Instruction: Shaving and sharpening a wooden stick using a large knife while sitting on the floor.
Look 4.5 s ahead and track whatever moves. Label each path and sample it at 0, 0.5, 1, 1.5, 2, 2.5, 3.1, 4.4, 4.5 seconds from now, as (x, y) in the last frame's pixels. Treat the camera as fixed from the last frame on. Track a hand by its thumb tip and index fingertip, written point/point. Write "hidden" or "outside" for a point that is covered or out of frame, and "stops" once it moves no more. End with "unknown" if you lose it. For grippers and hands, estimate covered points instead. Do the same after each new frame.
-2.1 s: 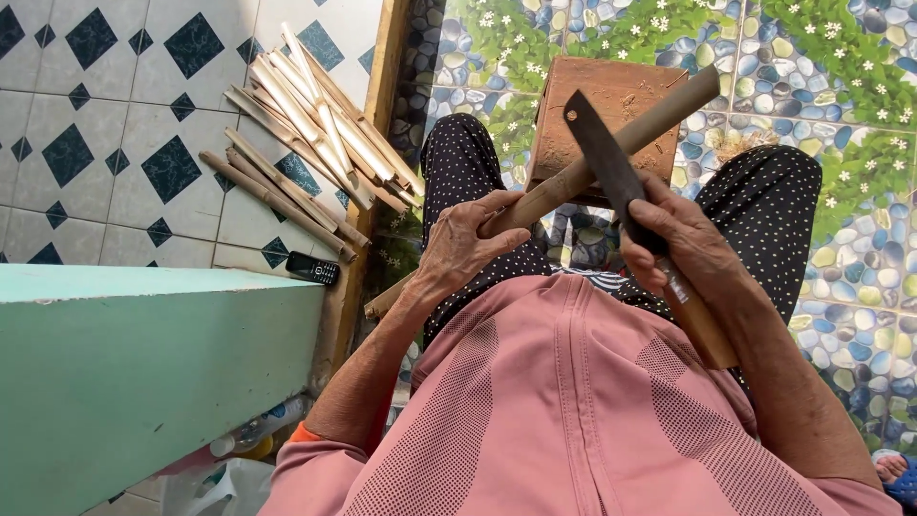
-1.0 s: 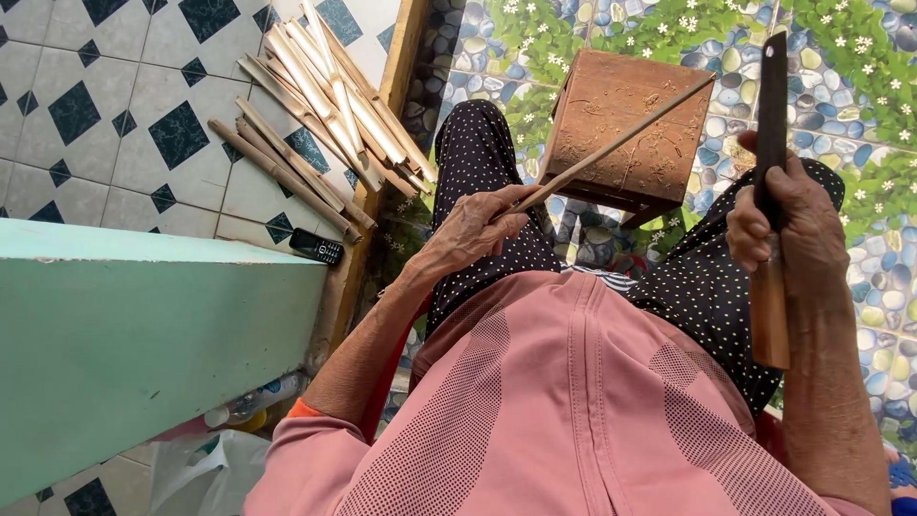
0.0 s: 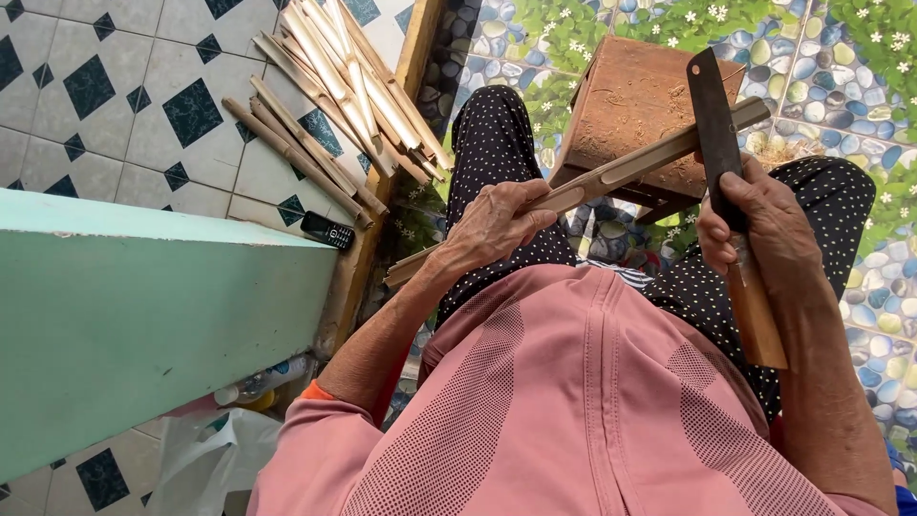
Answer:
large knife with wooden handle: (731, 208) (747, 207) (819, 193) (744, 210) (862, 197) (758, 204) (643, 259) (719, 218) (679, 243)
split bamboo stick: (577, 192) (588, 191) (570, 180) (574, 194) (569, 187) (631, 175) (615, 155) (630, 165) (639, 167)
left hand: (555, 213)/(548, 217) (554, 217)/(543, 220) (544, 205)/(538, 215) (547, 209)/(535, 229) (536, 207)/(524, 225) (543, 228)/(535, 233) (551, 208)/(541, 213) (551, 218)/(530, 229) (554, 215)/(531, 227)
right hand: (721, 174)/(711, 172) (738, 178)/(726, 137) (823, 159)/(806, 117) (737, 183)/(724, 136) (867, 159)/(868, 109) (752, 172)/(745, 128) (624, 230)/(603, 186) (704, 185)/(686, 162) (661, 209)/(639, 186)

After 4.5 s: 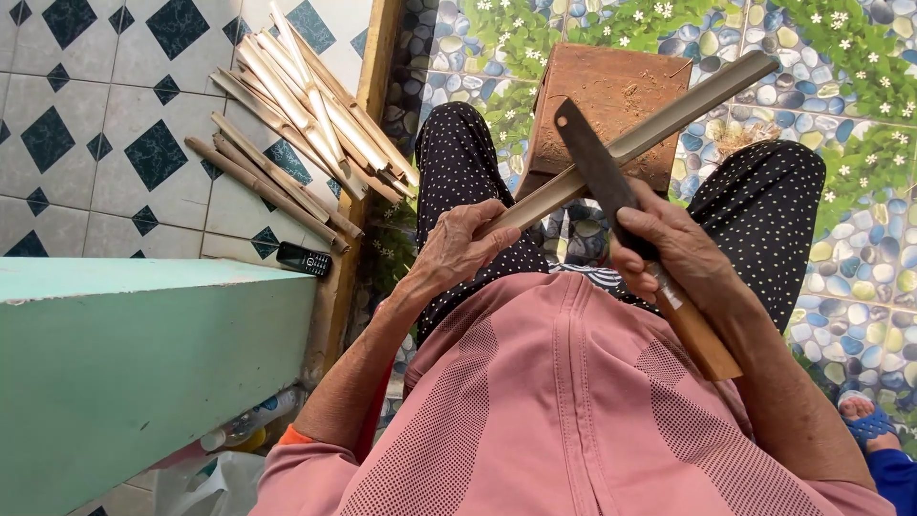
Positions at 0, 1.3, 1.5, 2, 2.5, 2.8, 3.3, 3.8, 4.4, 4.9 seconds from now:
large knife with wooden handle: (640, 241) (643, 235) (650, 232) (708, 204) (633, 235) (633, 241) (742, 199) (626, 257) (631, 257) (667, 226)
split bamboo stick: (595, 169) (547, 185) (541, 189) (525, 179) (550, 184) (556, 177) (548, 175) (524, 163) (516, 164) (546, 169)
left hand: (518, 224)/(498, 238) (522, 219)/(506, 202) (516, 221)/(502, 203) (510, 205)/(490, 185) (533, 217)/(518, 192) (536, 208)/(526, 184) (533, 202)/(522, 182) (516, 193)/(502, 172) (508, 191)/(497, 169) (527, 206)/(517, 177)
right hand: (618, 209)/(596, 188) (627, 208)/(616, 150) (635, 204)/(623, 153) (695, 172)/(683, 123) (615, 203)/(601, 158) (614, 215)/(602, 165) (734, 163)/(728, 124) (602, 232)/(584, 186) (608, 229)/(591, 189) (649, 197)/(634, 159)

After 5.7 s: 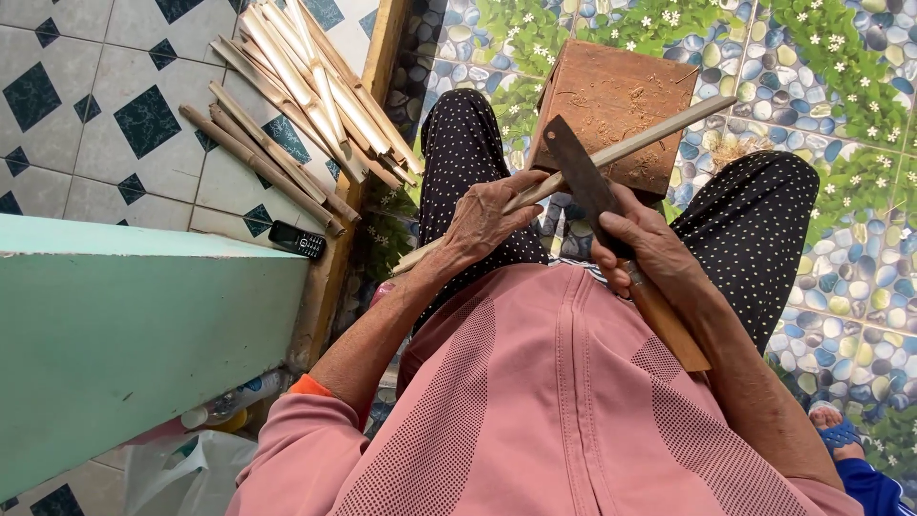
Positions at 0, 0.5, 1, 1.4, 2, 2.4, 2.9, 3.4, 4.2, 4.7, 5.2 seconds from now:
large knife with wooden handle: (619, 245) (625, 250) (708, 210) (711, 208) (697, 208) (630, 238) (766, 207) (749, 196) (627, 249) (666, 219) (673, 211)
split bamboo stick: (565, 179) (548, 181) (535, 192) (533, 189) (551, 196) (547, 186) (541, 175) (628, 186) (649, 145) (633, 146) (630, 147)
left hand: (541, 209)/(550, 176) (529, 198)/(534, 189) (522, 201)/(519, 203) (537, 215)/(525, 190) (546, 222)/(546, 196) (540, 206)/(536, 185) (534, 195)/(523, 183) (539, 238)/(529, 232) (547, 213)/(541, 204) (537, 207)/(529, 198) (531, 199)/(529, 185)
right hand: (601, 216)/(587, 180) (602, 220)/(582, 200) (698, 174)/(687, 160) (699, 173)/(689, 130) (687, 180)/(679, 141) (612, 211)/(605, 167) (767, 165)/(749, 139) (751, 160)/(755, 136) (605, 220)/(583, 190) (656, 188)/(639, 161) (660, 180)/(660, 152)

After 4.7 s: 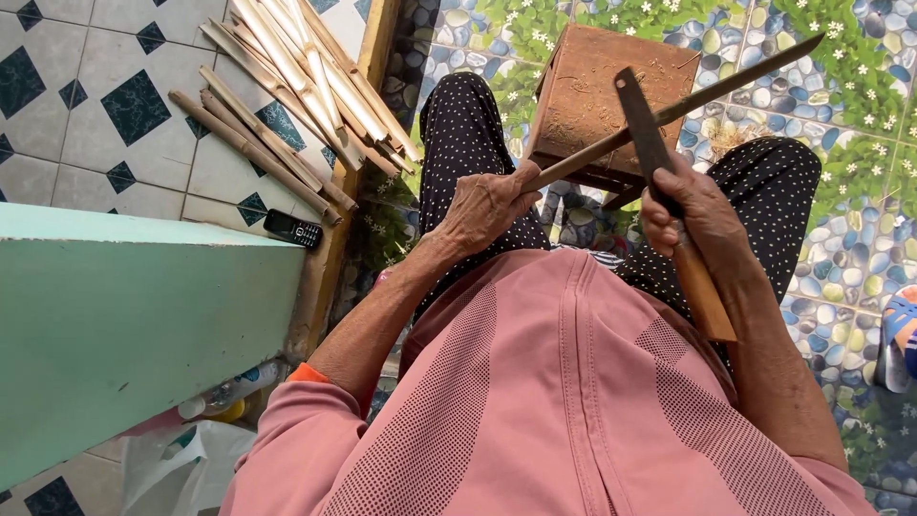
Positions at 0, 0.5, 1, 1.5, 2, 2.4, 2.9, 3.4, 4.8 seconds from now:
large knife with wooden handle: (669, 205) (676, 197) (641, 219) (661, 205) (753, 179) (663, 211) (615, 235) (732, 181) (680, 203)
split bamboo stick: (638, 130) (633, 132) (634, 141) (620, 133) (635, 156) (533, 73) (430, 111) (559, 188) (591, 158)
left hand: (539, 193)/(531, 184) (532, 185)/(530, 171) (525, 201)/(531, 176) (517, 196)/(524, 172) (528, 200)/(527, 202) (538, 171)/(549, 144) (535, 153)/(541, 128) (508, 163)/(592, 164) (542, 191)/(537, 181)
right hand: (659, 174)/(642, 146) (664, 165)/(663, 137) (626, 190)/(621, 154) (651, 176)/(637, 149) (765, 139)/(756, 144) (654, 182)/(626, 136) (597, 214)/(578, 167) (730, 161)/(731, 108) (668, 174)/(646, 136)

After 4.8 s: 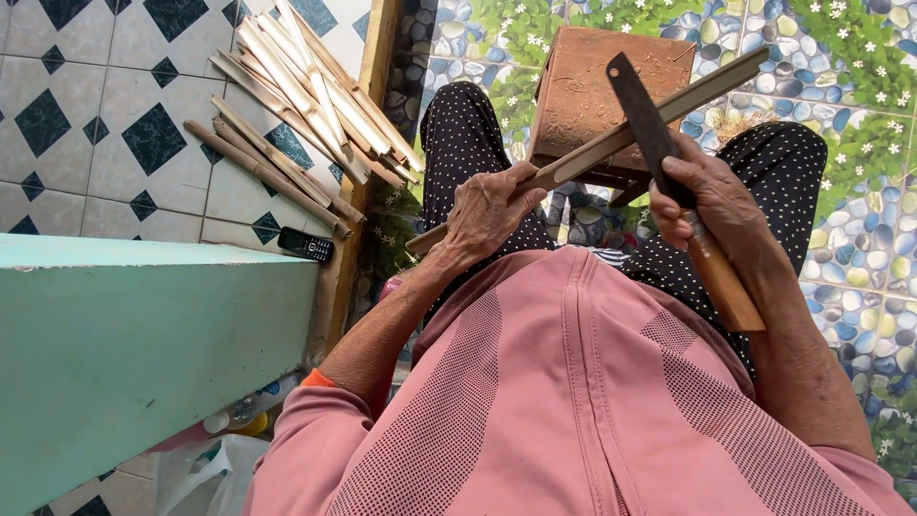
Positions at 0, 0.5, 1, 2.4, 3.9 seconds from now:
large knife with wooden handle: (679, 192) (775, 168) (669, 194) (687, 180) (664, 176)
split bamboo stick: (587, 155) (561, 147) (590, 135) (560, 134) (590, 142)
left hand: (542, 191)/(536, 181) (528, 177)/(519, 175) (509, 177)/(543, 145) (534, 187)/(526, 146) (579, 194)/(576, 178)
right hand: (663, 165)/(641, 129) (771, 129)/(744, 102) (655, 164)/(639, 123) (673, 153)/(658, 110) (648, 144)/(637, 119)

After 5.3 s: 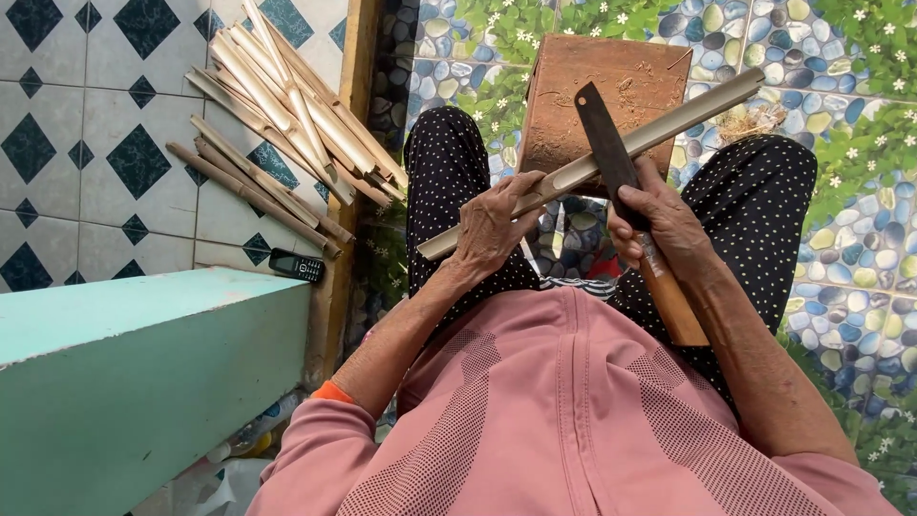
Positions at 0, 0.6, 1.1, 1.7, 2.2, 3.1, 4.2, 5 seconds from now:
large knife with wooden handle: (635, 215) (688, 191) (771, 179) (653, 213) (760, 181) (742, 181) (652, 205) (676, 195)
split bamboo stick: (589, 166) (577, 166) (558, 146) (572, 156) (573, 163) (568, 169) (577, 171) (566, 168)
left hand: (543, 209)/(544, 177) (522, 204)/(527, 172) (509, 190)/(504, 157) (524, 197)/(537, 162) (518, 200)/(536, 169) (521, 200)/(536, 172) (526, 205)/(544, 176) (522, 198)/(535, 178)
right hand: (621, 193)/(611, 155) (673, 168)/(663, 135) (772, 144)/(769, 105) (639, 185)/(627, 142) (757, 145)/(741, 118) (736, 146)/(728, 130) (638, 177)/(624, 170) (665, 162)/(652, 163)

